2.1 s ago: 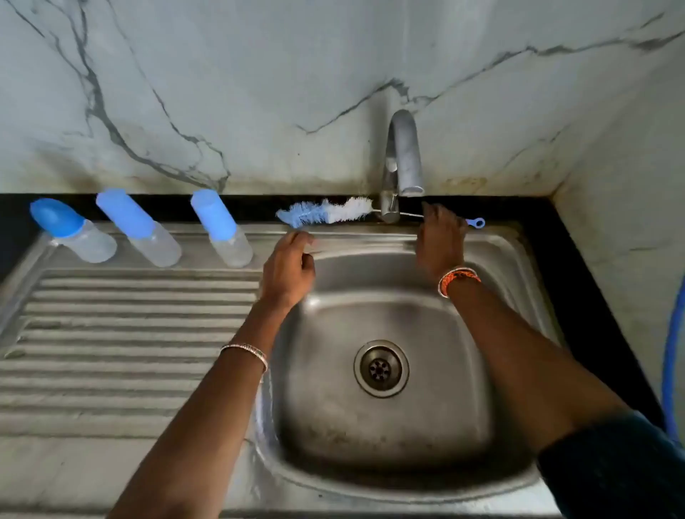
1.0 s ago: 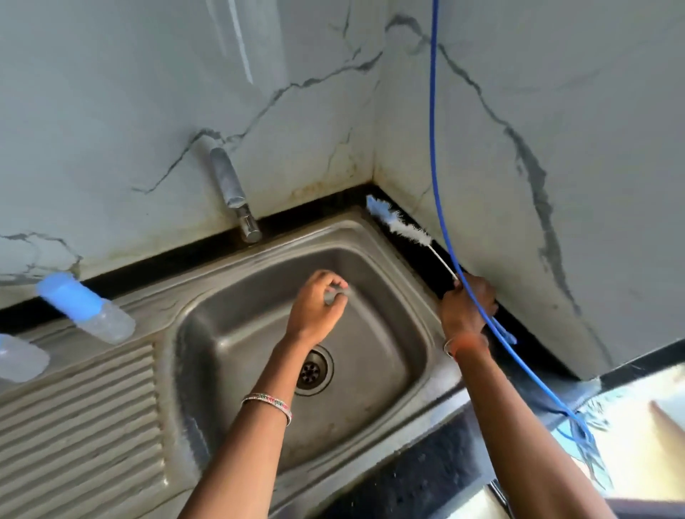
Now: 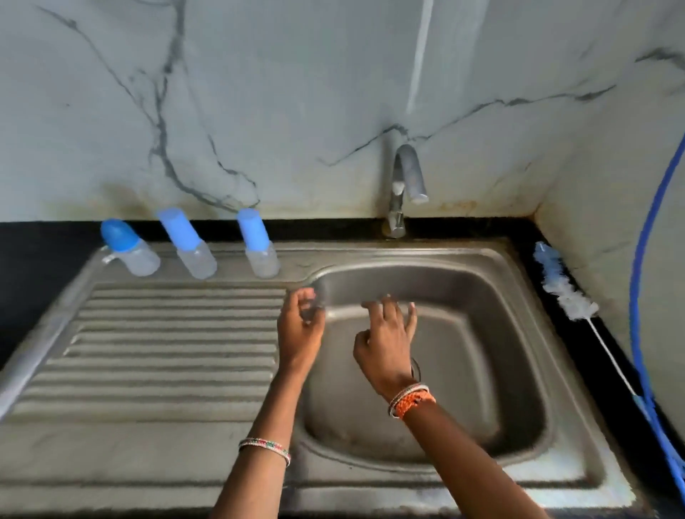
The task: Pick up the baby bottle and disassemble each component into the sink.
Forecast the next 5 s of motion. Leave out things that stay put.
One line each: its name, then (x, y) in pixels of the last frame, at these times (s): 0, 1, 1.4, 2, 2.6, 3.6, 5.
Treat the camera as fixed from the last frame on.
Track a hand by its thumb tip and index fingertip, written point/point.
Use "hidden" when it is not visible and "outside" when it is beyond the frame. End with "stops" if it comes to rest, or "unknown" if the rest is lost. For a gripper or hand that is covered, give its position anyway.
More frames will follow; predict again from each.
clear baby bottle body: (262, 260) (335, 319) (382, 365) (334, 346) (365, 377) (393, 361) (403, 335)
blue bottle cap: (252, 227) (374, 294) (428, 292) (419, 330) (451, 382) hidden hidden
blue screw ring: (257, 244) (358, 306) (409, 315) (337, 305) (378, 346) (411, 330) (433, 303)
clear silicone nipple: hidden hidden (420, 305) (338, 289) (386, 330) (428, 328) (455, 301)
left hand: (317, 308)/(315, 292) (363, 326)/(340, 297) (409, 318)/(414, 334) (340, 305)/(348, 319) (388, 358)/(380, 350) (411, 372)/(379, 324) (380, 323)/(384, 325)
right hand: (367, 338)/(364, 304) (367, 273)/(379, 294) (419, 267)/(421, 281) (416, 311)/(418, 318) (446, 398)/(456, 372) (384, 331)/(393, 350) (415, 292)/(421, 315)

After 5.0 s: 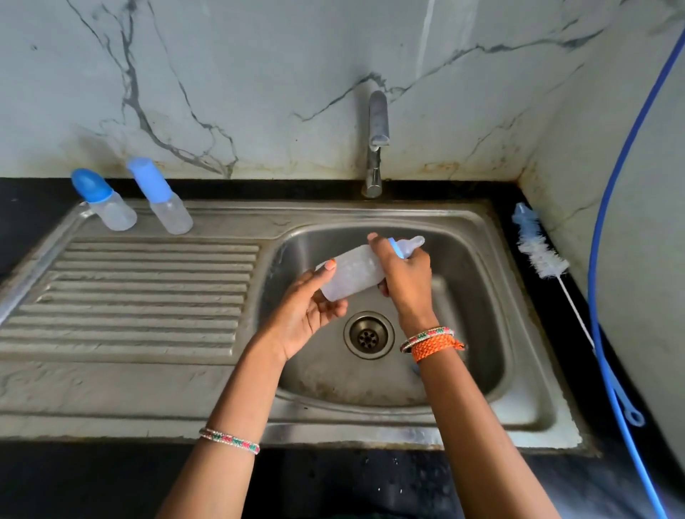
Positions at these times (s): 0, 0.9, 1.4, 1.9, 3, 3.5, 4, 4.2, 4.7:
clear baby bottle body: (351, 272) (321, 353) stops
blue screw ring: (394, 250) (332, 336) (333, 326) (322, 260) (340, 264) (340, 270) (352, 274) (358, 275) (370, 299)
clear silicone nipple: (411, 245) (333, 333) (334, 322) (326, 258) (339, 266) (338, 271) (330, 287) stops
left hand: (334, 264)/(342, 270) (297, 299)/(300, 299) (311, 317)/(314, 315) (320, 264)/(326, 265) (337, 263)/(339, 264) (342, 266)/(345, 268) (336, 284)/(344, 274) (332, 278)/(339, 267) (331, 292)/(331, 278)
right hand: (371, 235)/(377, 259) (323, 352)/(321, 331) (313, 341)/(322, 323) (316, 275)/(305, 253) (334, 266)/(334, 252) (340, 271)/(336, 259) (349, 275)/(344, 263) (357, 278)/(352, 263) (373, 300)/(357, 295)

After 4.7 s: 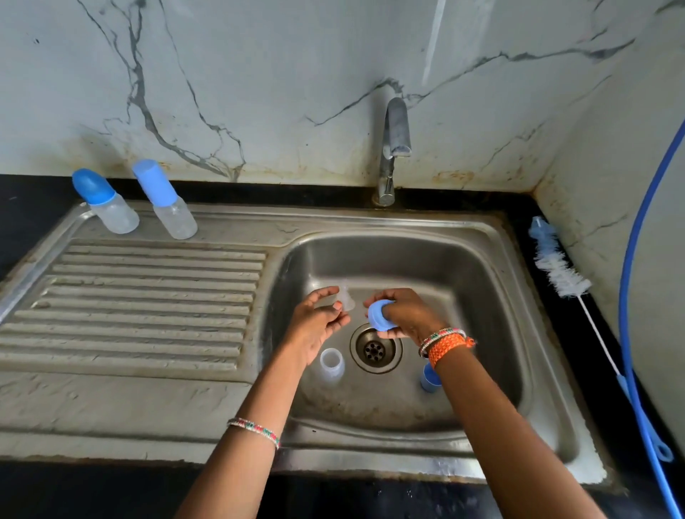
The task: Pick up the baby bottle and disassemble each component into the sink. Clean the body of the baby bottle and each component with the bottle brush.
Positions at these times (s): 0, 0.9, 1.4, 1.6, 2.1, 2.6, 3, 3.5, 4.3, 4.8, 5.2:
blue and white bottle brush: (594, 327) (594, 327) (594, 327) (594, 327) (594, 327) (578, 327) (491, 292) (461, 241) (434, 275) (399, 307) (403, 274)
clear baby bottle body: (331, 366) (331, 366) (331, 366) (332, 370) (401, 326) (417, 292) (377, 288) (302, 261) (305, 257) (301, 268) (281, 264)
blue screw ring: (382, 315) (362, 303) stops
clear silicone nipple: (344, 300) (330, 322) stops
left hand: (341, 307)/(341, 292) (332, 332)/(330, 319) (319, 322)/(328, 314) (318, 328)/(326, 322) (395, 310)/(398, 325) (411, 269)/(414, 288) (367, 263)/(373, 283) (281, 241)/(301, 253) (301, 238)/(303, 249) (298, 246)/(298, 256) (279, 246)/(280, 263)
right hand: (385, 316)/(368, 310) (361, 298)/(380, 292) (333, 382)/(321, 336) (338, 371)/(327, 345) (422, 342)/(421, 311) (582, 320)/(584, 317) (503, 299)/(488, 284) (485, 251)/(474, 246) (444, 290)/(428, 283) (412, 313)/(408, 333) (460, 296)/(444, 290)

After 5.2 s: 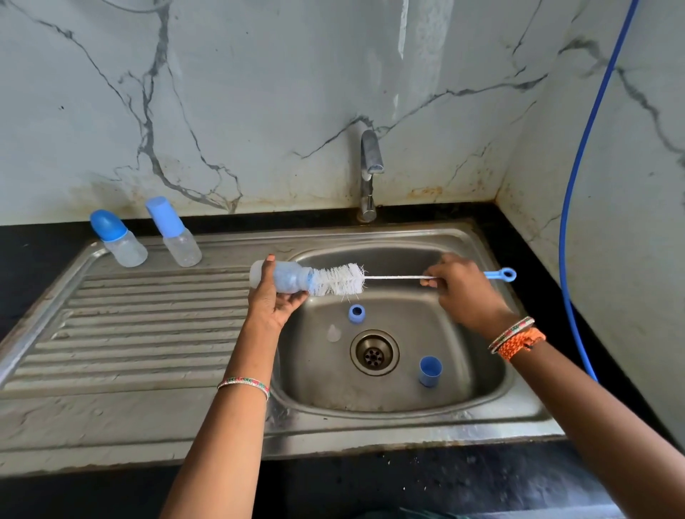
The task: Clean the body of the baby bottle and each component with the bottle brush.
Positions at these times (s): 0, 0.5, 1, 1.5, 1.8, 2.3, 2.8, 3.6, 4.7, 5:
blue and white bottle brush: (391, 277) (374, 293) (374, 273) (362, 285) (363, 279) (359, 270) (359, 321) (356, 297) (343, 296) (345, 346)
clear baby bottle body: (283, 276) (264, 284) (267, 286) (253, 273) (252, 280) (251, 279) (256, 286) (247, 282) (239, 283) (250, 291)
left hand: (280, 257)/(282, 276) (259, 263)/(260, 284) (259, 265)/(273, 283) (247, 256)/(258, 270) (246, 262)/(254, 279) (241, 260)/(253, 275) (248, 266)/(254, 278) (238, 262)/(247, 274) (208, 258)/(233, 261) (218, 273)/(249, 270)
right hand: (439, 283)/(425, 281) (415, 295)/(431, 311) (433, 278)/(422, 273) (408, 292)/(419, 297) (419, 279)/(420, 278) (414, 279)/(418, 276) (405, 329)/(407, 340) (417, 301)/(417, 294) (408, 315)/(401, 307) (395, 356)/(394, 378)

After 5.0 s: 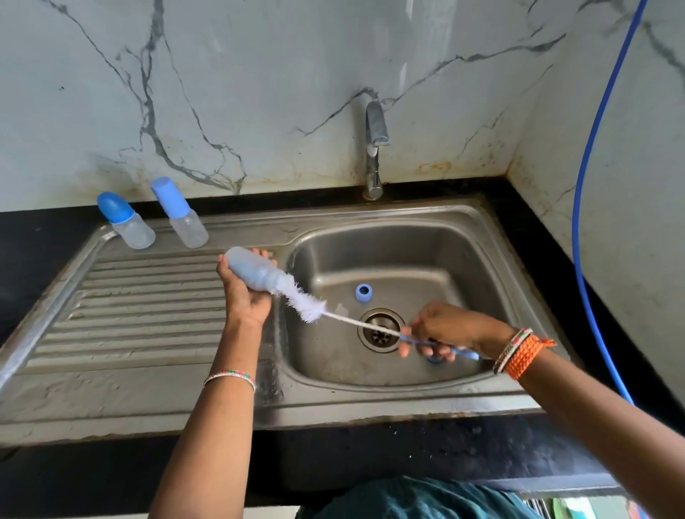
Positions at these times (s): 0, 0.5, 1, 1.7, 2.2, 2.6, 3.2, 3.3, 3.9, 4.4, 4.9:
blue and white bottle brush: (351, 321) (359, 319) (362, 314) (355, 305) (353, 289) (365, 279) (357, 263) (358, 267) (357, 294) (360, 292) (359, 269)
left hand: (224, 251)/(254, 249) (235, 251)/(268, 250) (237, 253)/(263, 249) (236, 251)/(261, 248) (228, 259)/(247, 265) (236, 251)/(253, 262) (228, 246)/(255, 246) (234, 247)/(259, 245) (236, 261)/(252, 274) (242, 260)/(265, 261) (233, 260)/(260, 257)
right hand: (401, 331)/(400, 352) (410, 328)/(416, 345) (411, 320)/(415, 337) (398, 307)/(415, 328) (411, 300)/(415, 295) (429, 285)/(424, 282) (428, 285)/(425, 275) (432, 288)/(428, 285) (418, 297)/(421, 304) (420, 299)/(424, 309) (419, 272)/(422, 270)

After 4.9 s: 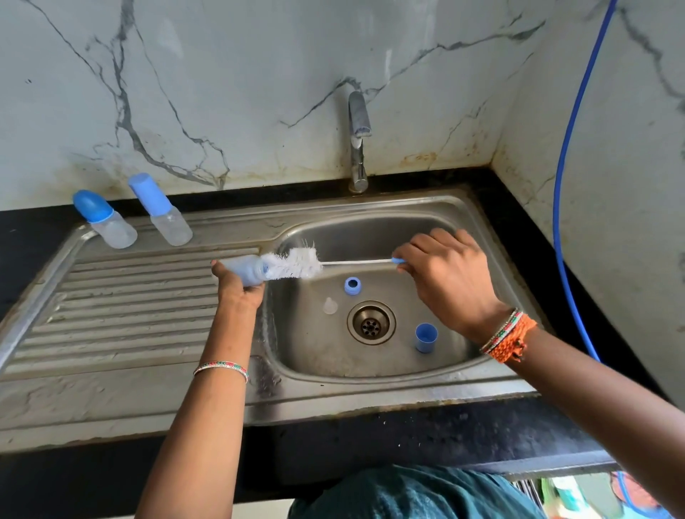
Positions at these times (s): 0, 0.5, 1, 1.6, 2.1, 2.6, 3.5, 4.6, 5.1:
blue and white bottle brush: (345, 262) (348, 254) (353, 252) (440, 253) (379, 240) (374, 239) (371, 227) (393, 231) (382, 243)
clear baby bottle body: (242, 271) (248, 267) (250, 265) (235, 252) (309, 324) (318, 337) stops
blue screw ring: (352, 286) (352, 286) (352, 286) (352, 286) (352, 286) (352, 286) (357, 270) (274, 248) (269, 250)
left hand: (218, 257)/(245, 253) (219, 254)/(251, 248) (223, 253)/(249, 247) (214, 233)/(234, 236) (316, 333)/(320, 328) (322, 342)/(317, 334) (361, 270)/(360, 266) (268, 233)/(283, 255) (270, 238)/(280, 249)
right hand: (405, 263)/(407, 261) (413, 256)/(410, 258) (414, 253)/(403, 248) (486, 287)/(485, 312) (406, 254)/(399, 275) (406, 254)/(399, 273) (409, 240)/(401, 249) (460, 245)/(443, 223) (443, 230)/(421, 229)

